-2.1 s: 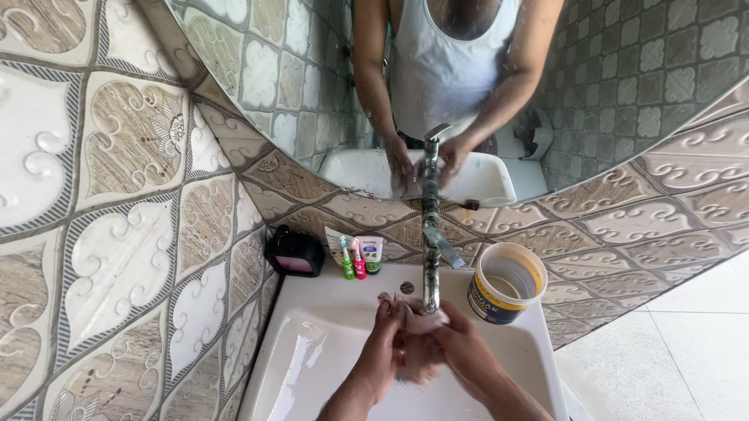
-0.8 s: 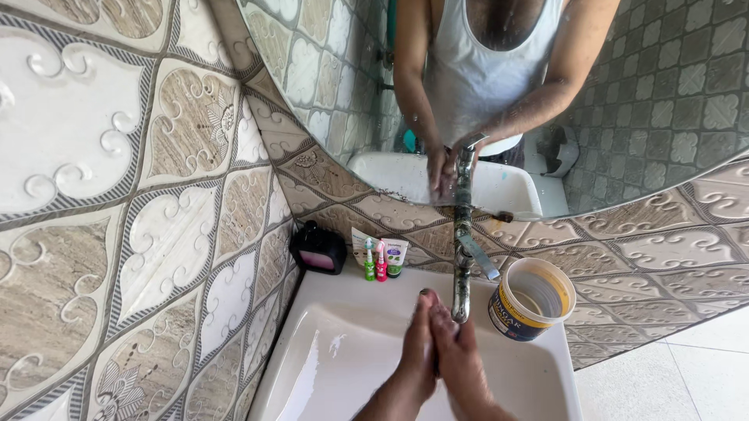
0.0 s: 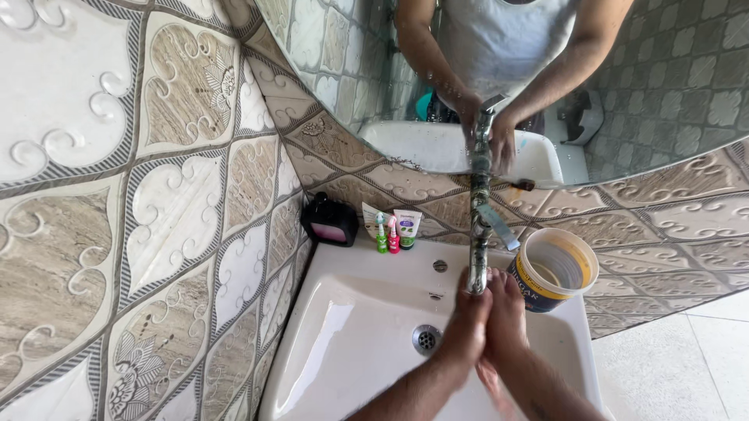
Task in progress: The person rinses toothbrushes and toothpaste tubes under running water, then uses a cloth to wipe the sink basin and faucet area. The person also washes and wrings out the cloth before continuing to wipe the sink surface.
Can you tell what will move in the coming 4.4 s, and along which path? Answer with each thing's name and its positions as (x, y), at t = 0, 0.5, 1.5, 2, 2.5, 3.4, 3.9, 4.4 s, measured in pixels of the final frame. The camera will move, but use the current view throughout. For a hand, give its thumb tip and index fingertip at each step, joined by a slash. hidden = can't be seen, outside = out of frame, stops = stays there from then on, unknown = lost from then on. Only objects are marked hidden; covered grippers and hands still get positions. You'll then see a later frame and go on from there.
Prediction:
pinkish-brown cloth: (488, 372) (483, 289) (486, 316) (487, 333) (479, 339) (506, 413) (477, 406) (518, 378)
yellow and navy plastic tub: (551, 270) (551, 270) (551, 270) (551, 270) (551, 270) (475, 353) (459, 352) (459, 364)
left hand: (462, 283)/(469, 272) (453, 304)/(457, 313) (475, 302)/(472, 283) (483, 340)/(484, 306) (469, 339)/(468, 316) (533, 265)/(534, 242) (468, 271)/(462, 240) (441, 320)/(437, 299)
right hand: (485, 282)/(474, 283) (530, 262)/(515, 260) (492, 292)/(468, 299) (483, 288)/(465, 301) (493, 309)/(489, 306) (487, 376)/(484, 359) (468, 383)/(464, 370) (514, 323)/(516, 308)

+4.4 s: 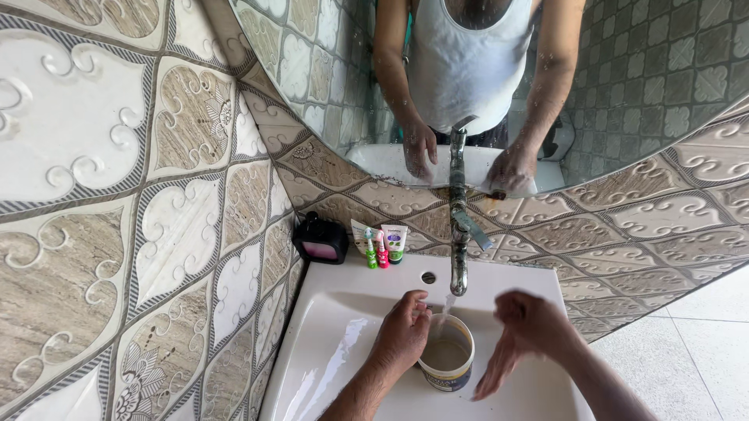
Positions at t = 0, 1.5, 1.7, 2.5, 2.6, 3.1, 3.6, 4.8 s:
pinkish-brown cloth: (500, 360) (503, 288) stops
yellow and navy plastic tub: (446, 353) (452, 330) (459, 336) (450, 333) (449, 332) (446, 325) (447, 339) (449, 364)
left hand: (427, 313)/(422, 295) (433, 289)/(439, 280) (444, 252)/(430, 229) (515, 229)/(495, 225) (517, 227)/(498, 221) (434, 317)/(406, 304) (425, 346)/(423, 333) (448, 305)/(447, 312)
right hand: (495, 313)/(496, 300) (464, 358)/(463, 344) (464, 357)/(466, 343) (460, 360)/(461, 348) (458, 359)/(459, 346) (462, 361)/(460, 347) (434, 325)/(437, 332) (458, 392)/(454, 377)

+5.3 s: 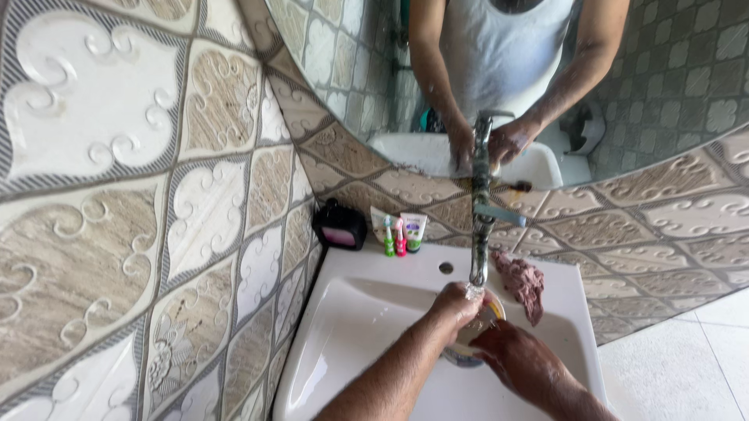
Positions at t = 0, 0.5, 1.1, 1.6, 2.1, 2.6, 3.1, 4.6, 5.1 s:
pinkish-brown cloth: (521, 282) (521, 282) (521, 282) (521, 282) (521, 282) (514, 289) (436, 364) stops
yellow and navy plastic tub: (473, 331) (473, 323) (469, 341) (465, 328) (515, 344) (569, 346) (543, 319) (657, 358) (670, 393)
left hand: (482, 291)/(486, 299) (468, 293)/(466, 268) (496, 229)/(486, 194) (521, 236)/(512, 239) (483, 283)/(486, 268) (499, 308)/(512, 289) (474, 288)/(456, 264) (590, 352)/(563, 321) (589, 372)/(557, 340)
right hand: (480, 359)/(472, 345) (482, 354)/(472, 339) (480, 358)/(470, 341) (477, 359)/(470, 344) (523, 373)/(522, 359) (589, 377)/(578, 361) (546, 318)/(543, 313) (661, 364)/(645, 345) (695, 418)/(668, 393)

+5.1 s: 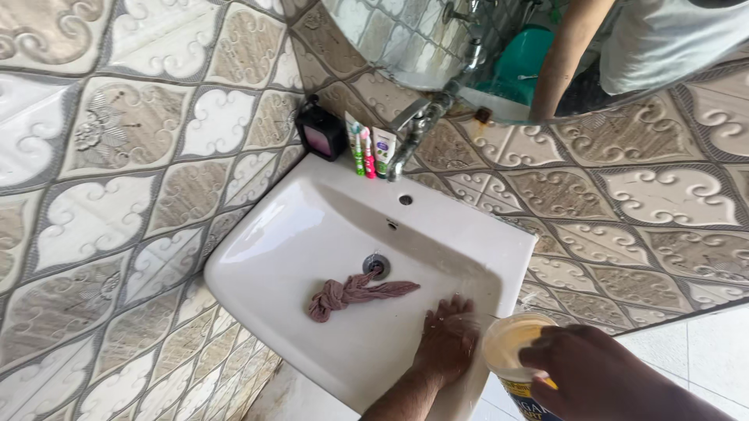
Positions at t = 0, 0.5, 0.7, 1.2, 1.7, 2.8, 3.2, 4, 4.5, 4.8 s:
pinkish-brown cloth: (351, 294) (351, 294) (351, 294) (351, 294) (351, 294) (351, 294) (371, 264) (380, 258) (376, 244) (398, 238)
yellow and navy plastic tub: (524, 365) (469, 388) (404, 374) (380, 357) (319, 336) (330, 261) (421, 318) (497, 208) stops
left hand: (472, 334)/(463, 304) (397, 399)/(395, 372) (348, 361)/(345, 341) (362, 366)/(346, 363) (258, 276)/(257, 266) (303, 230)/(299, 197) (379, 291)/(379, 266) (379, 255)/(378, 244) (376, 225)/(383, 208) (354, 200)/(355, 192)
right hand: (533, 389)/(525, 367) (489, 408)/(494, 408) (417, 411)/(426, 402) (390, 398)/(388, 380) (306, 358)/(321, 343) (322, 264)/(335, 251) (386, 292)/(407, 285) (484, 217)/(495, 216) (412, 261)/(425, 228) (414, 243)/(405, 254)

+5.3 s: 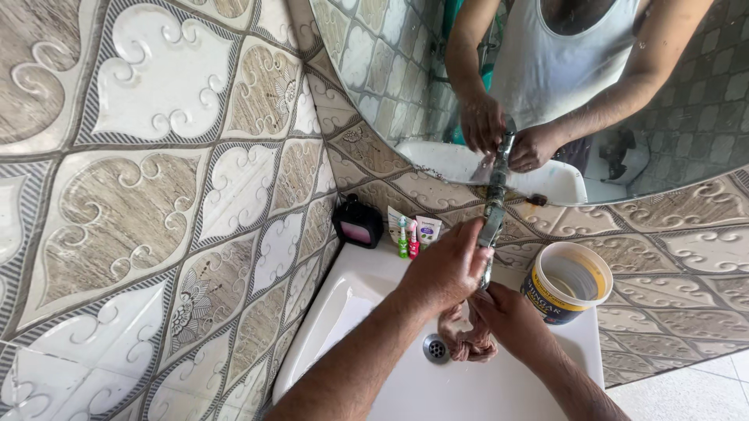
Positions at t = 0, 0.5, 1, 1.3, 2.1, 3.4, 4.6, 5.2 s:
pinkish-brown cloth: (466, 334) (461, 335) (466, 313) (460, 300) (471, 302) (456, 301) (474, 318) (455, 338)
left hand: (485, 247)/(476, 212) (561, 238)/(575, 212) (439, 300)/(450, 291) (434, 272)/(435, 272) (462, 329)/(459, 327) (484, 334)/(468, 308) (452, 325)/(465, 312) (445, 359)/(441, 354)
right hand: (476, 295)/(476, 302) (461, 286)/(460, 284) (474, 303)/(480, 308) (484, 320)/(486, 320) (516, 273)/(501, 271) (475, 296)/(460, 289) (464, 341)/(466, 343) (458, 355)/(460, 347)

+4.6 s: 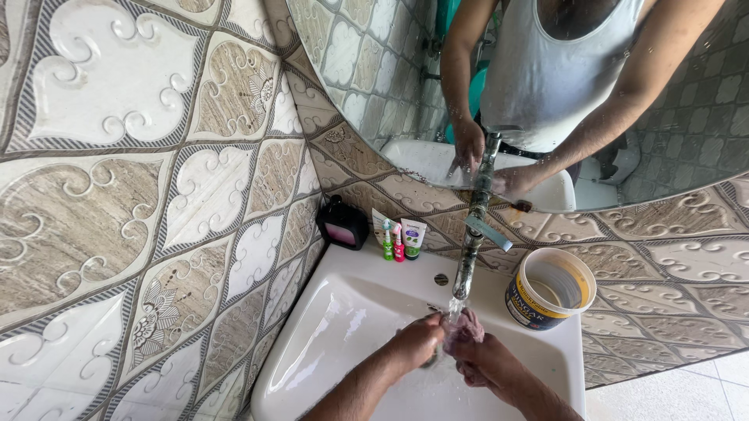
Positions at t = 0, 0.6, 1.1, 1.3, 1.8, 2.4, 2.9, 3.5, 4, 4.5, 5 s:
pinkish-brown cloth: (461, 331) (442, 350) (447, 338) (451, 336) (469, 362) (440, 329) (450, 367) (448, 374) (448, 351) (449, 371) (442, 413)
chrome faucet lever: (489, 233) (489, 233) (493, 239) (482, 226) (474, 237) stops
left hand: (439, 335)/(452, 321) (431, 369)/(427, 363) (501, 231)/(483, 220) (487, 245)/(484, 217) (455, 371)/(486, 351) (430, 352)/(436, 346) (455, 379)/(455, 383) (443, 374)/(439, 368) (450, 348)/(445, 352) (471, 379)/(441, 388) (450, 390)/(453, 377)
right hand: (450, 351)/(452, 352) (443, 364)/(446, 356) (458, 362)/(454, 341) (455, 357)/(437, 332) (456, 372)/(460, 373) (450, 344)/(447, 327) (446, 356)/(441, 342) (451, 402)/(465, 396) (453, 356)/(448, 337) (452, 362)/(449, 350) (461, 386)/(455, 386)

